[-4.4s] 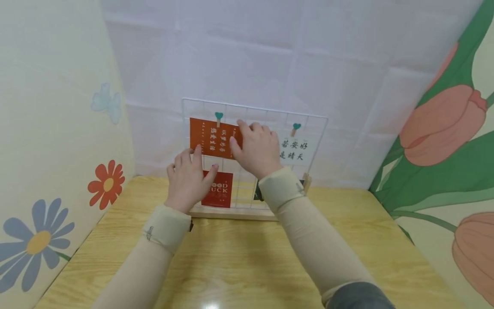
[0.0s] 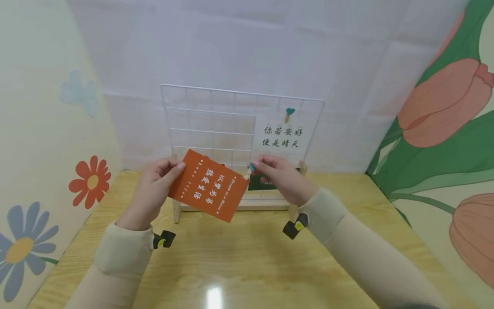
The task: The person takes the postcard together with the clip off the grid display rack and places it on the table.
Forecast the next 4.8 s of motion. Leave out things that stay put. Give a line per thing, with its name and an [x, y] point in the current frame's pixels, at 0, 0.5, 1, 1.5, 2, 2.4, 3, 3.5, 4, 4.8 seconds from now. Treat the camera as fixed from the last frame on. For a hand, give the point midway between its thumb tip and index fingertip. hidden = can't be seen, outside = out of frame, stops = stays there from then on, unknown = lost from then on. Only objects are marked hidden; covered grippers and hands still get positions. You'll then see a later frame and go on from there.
orange postcard: [208, 185] [206, 232] [198, 262] [195, 278] [192, 286] [192, 286] [192, 286] [192, 288] [197, 282] [197, 282]
teal heart clip: [250, 171] [259, 208] [260, 237] [264, 267] [268, 280] [271, 284] [272, 286] [274, 288] [274, 285] [274, 281]
left hand: [178, 167] [188, 203] [190, 227] [192, 248] [189, 261] [187, 267] [187, 272] [192, 271] [196, 264] [209, 231]
right hand: [243, 167] [251, 203] [251, 233] [252, 262] [257, 273] [258, 277] [260, 279] [260, 280] [261, 279] [261, 231]

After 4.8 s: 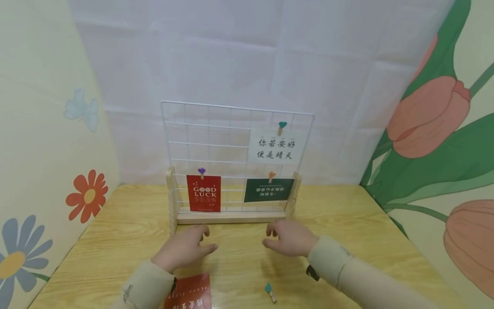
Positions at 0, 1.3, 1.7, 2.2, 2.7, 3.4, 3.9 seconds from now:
left hand: [205, 242] [223, 182] [227, 173] [233, 168] [239, 162] [243, 158] [252, 157]
right hand: [258, 241] [272, 165] [277, 151] [279, 141] [281, 134] [274, 124] [270, 121]

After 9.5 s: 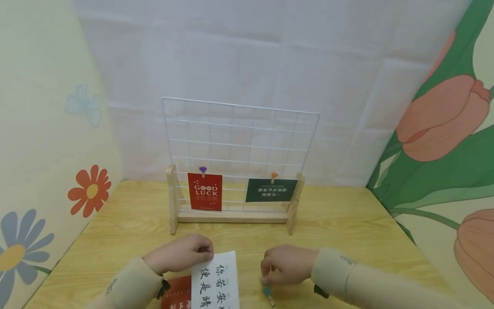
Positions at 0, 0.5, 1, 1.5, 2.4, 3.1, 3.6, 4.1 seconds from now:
teal heart clip: [265, 282] [263, 288] [262, 294] [260, 300] stops
left hand: [204, 260] [200, 269] [200, 275] [197, 272] [189, 211] [187, 194] stops
right hand: [256, 283] [254, 294] [254, 298] [252, 296] [221, 224] [208, 178] [200, 175] [196, 172]

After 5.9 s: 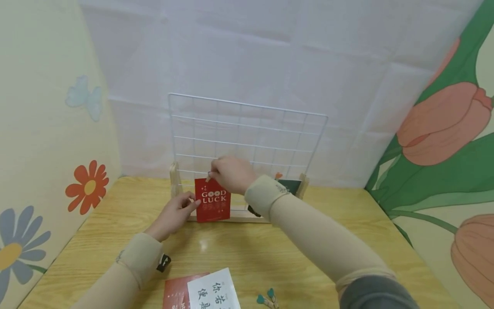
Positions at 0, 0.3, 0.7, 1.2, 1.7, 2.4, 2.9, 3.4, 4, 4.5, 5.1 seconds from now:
red GOOD LUCK postcard: [212, 200] [210, 205] [209, 209] [205, 216] [203, 220] [205, 238] [201, 259] [200, 268] [197, 278] [198, 283] [199, 285]
purple heart clip: [208, 179] [212, 175] [214, 181] [225, 199] [232, 207] [245, 229] [254, 238] [257, 251] [263, 264] [268, 283] [272, 288]
left hand: [192, 203] [191, 204] [190, 207] [187, 215] [182, 218] [188, 232] [188, 248] [189, 254] [190, 261] [187, 265] [189, 266]
right hand: [203, 176] [205, 174] [209, 181] [221, 198] [228, 207] [239, 229] [248, 238] [251, 250] [256, 262] [260, 280] [264, 287]

